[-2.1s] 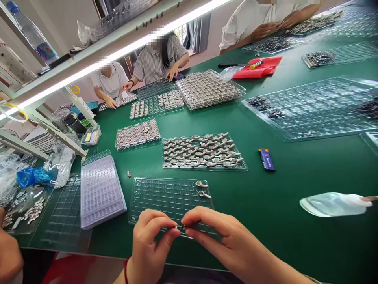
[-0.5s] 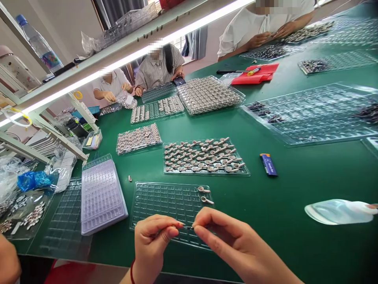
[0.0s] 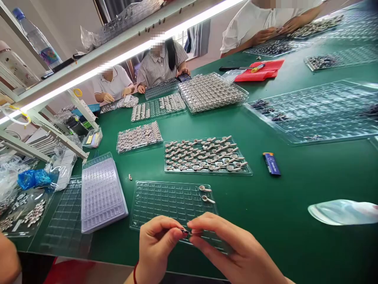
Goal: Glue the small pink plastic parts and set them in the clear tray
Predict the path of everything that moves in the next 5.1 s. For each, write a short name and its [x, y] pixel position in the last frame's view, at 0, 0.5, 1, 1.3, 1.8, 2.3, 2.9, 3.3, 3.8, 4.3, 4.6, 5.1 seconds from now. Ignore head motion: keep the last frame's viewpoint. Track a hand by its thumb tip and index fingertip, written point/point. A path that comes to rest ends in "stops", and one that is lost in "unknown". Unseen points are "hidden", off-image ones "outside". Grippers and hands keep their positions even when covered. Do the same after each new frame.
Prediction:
small dark wired component: [186, 232] [186, 234] [192, 242] [193, 236] [191, 239] [189, 238] [189, 239] [189, 242] [191, 245] [191, 246] [191, 245] [180, 226]
left hand: [180, 231]/[184, 234] [182, 234]/[185, 237] [188, 236]/[192, 241] [191, 241]/[195, 238] [191, 242]/[195, 242] [188, 240]/[193, 243] [187, 241]/[191, 249] [186, 241]/[190, 251] [191, 243]/[192, 256] [195, 248]/[193, 259] [195, 249]/[196, 257] [167, 216]/[166, 221]
right hand: [195, 236]/[190, 233] [203, 239]/[188, 241] [212, 246]/[196, 249] [201, 236]/[200, 243] [196, 234]/[197, 245] [193, 233]/[195, 245] [194, 236]/[194, 247] [192, 234]/[194, 247] [189, 236]/[196, 249] [188, 238]/[196, 248] [187, 240]/[198, 245] [188, 224]/[196, 233]

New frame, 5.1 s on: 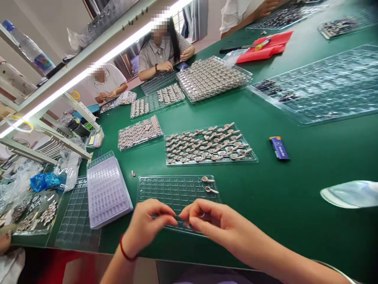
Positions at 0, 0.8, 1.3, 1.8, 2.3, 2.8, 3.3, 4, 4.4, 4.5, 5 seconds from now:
tiny pink plastic cap: [133, 173] [141, 174] [145, 175] [145, 175] [144, 174] [164, 187] [172, 204] [182, 205] [184, 205] [184, 205] [189, 206]
small dark wired component: [179, 218] [190, 205] [187, 198] [188, 194] [189, 195] [196, 196] [186, 202] [187, 205] [189, 204] [190, 204] hidden
left hand: [168, 209]/[168, 214] [136, 173]/[133, 170] [146, 173]/[144, 172] [148, 172]/[146, 169] [147, 169]/[145, 166] [166, 188]/[166, 186] [177, 206]/[176, 203] [179, 206]/[183, 208] [178, 199]/[184, 208] [179, 199]/[185, 208] [184, 200]/[188, 210]
right hand: [185, 216]/[196, 224] [195, 198]/[200, 205] [191, 202]/[189, 198] [191, 197]/[188, 196] [193, 198]/[194, 199] [202, 202]/[203, 205] [196, 204]/[195, 208] [195, 206]/[192, 211] stops

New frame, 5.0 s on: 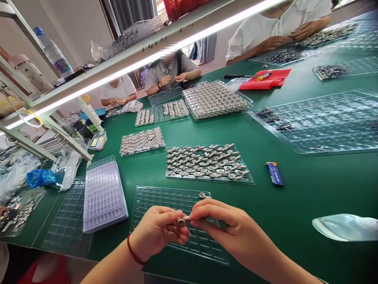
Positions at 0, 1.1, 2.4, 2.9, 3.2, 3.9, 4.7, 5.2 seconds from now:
translucent glue bottle: [346, 228] [346, 228] [336, 246] outside outside outside outside outside
pink earbud-shaped housing: [183, 222] [189, 230] [203, 267] [203, 268] [203, 267] [204, 268] outside outside
tiny pink plastic cap: [188, 218] [192, 226] hidden hidden hidden hidden hidden hidden
left hand: [183, 212]/[186, 223] [190, 226]/[193, 231] [199, 273]/[207, 270] [201, 274]/[207, 270] [201, 274]/[205, 269] [202, 275]/[205, 270] outside outside
right hand: [193, 218]/[193, 225] [195, 226]/[192, 230] [310, 261]/[297, 235] outside/[253, 281] outside outside outside/[242, 269] outside

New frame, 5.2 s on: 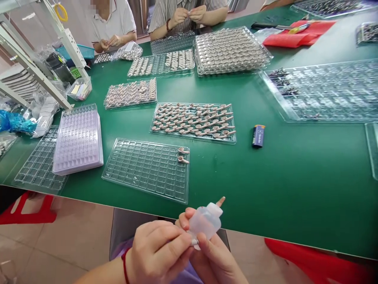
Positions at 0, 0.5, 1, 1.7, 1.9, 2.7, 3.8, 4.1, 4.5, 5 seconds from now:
translucent glue bottle: [206, 222] [206, 224] [201, 223] [186, 254] [184, 250] [184, 244] [218, 273] [224, 270] [267, 212] [310, 154]
pink earbud-shaped housing: [194, 243] [196, 247] [194, 243] [172, 230] [172, 230] [171, 224] [178, 235] [182, 230] [181, 170] [180, 167]
left hand: [187, 248]/[195, 241] [190, 254]/[198, 245] [188, 247]/[197, 239] [177, 226]/[175, 234] [178, 224]/[175, 234] [179, 223]/[176, 233] [175, 239]/[180, 231] [182, 231]/[184, 227] [180, 170]/[184, 173] [176, 164]/[182, 169]
right hand: [201, 233]/[188, 217] [202, 236]/[188, 221] [196, 231]/[182, 218] [180, 240]/[177, 237] [180, 237]/[176, 233] [183, 233]/[177, 231] [191, 249]/[197, 249] [195, 243]/[202, 239] unknown

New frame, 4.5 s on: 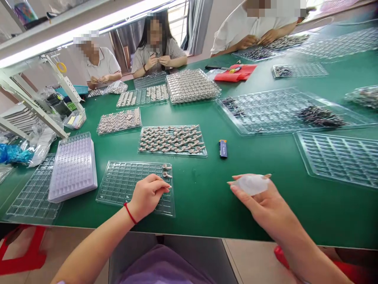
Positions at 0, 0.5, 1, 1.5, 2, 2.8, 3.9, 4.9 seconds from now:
translucent glue bottle: [231, 217] [254, 166] [248, 144] stops
small blue and orange packet: [223, 148] [223, 148] [223, 148] [253, 143] [309, 134] [278, 146] [266, 143] [268, 141]
pink earbud-shaped housing: [168, 187] [167, 184] [166, 182] [163, 178] stops
left hand: [167, 186]/[171, 189] [164, 181]/[169, 186] [162, 186]/[167, 188] [159, 183]/[168, 184] [150, 175]/[155, 173] stops

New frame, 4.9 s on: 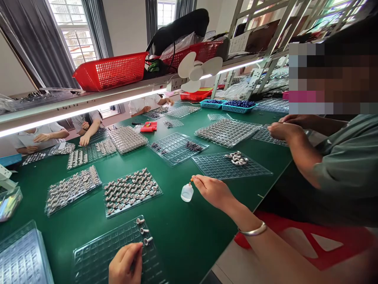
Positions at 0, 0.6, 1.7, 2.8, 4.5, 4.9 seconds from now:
small blue and orange packet: [193, 179] [193, 179] [208, 209] [208, 209] hidden hidden
clear tray full of pink parts: [131, 192] [131, 192] [131, 192] [136, 201] [59, 191] [62, 196]
left hand: [139, 251]/[143, 246] [139, 251]/[143, 246] [105, 225]/[100, 220] [105, 201]/[106, 202] [51, 208]/[53, 209] [55, 210]/[56, 210]
right hand: [191, 185]/[192, 182] [191, 186]/[193, 183] [183, 208]/[180, 203] [152, 182]/[153, 179] unknown

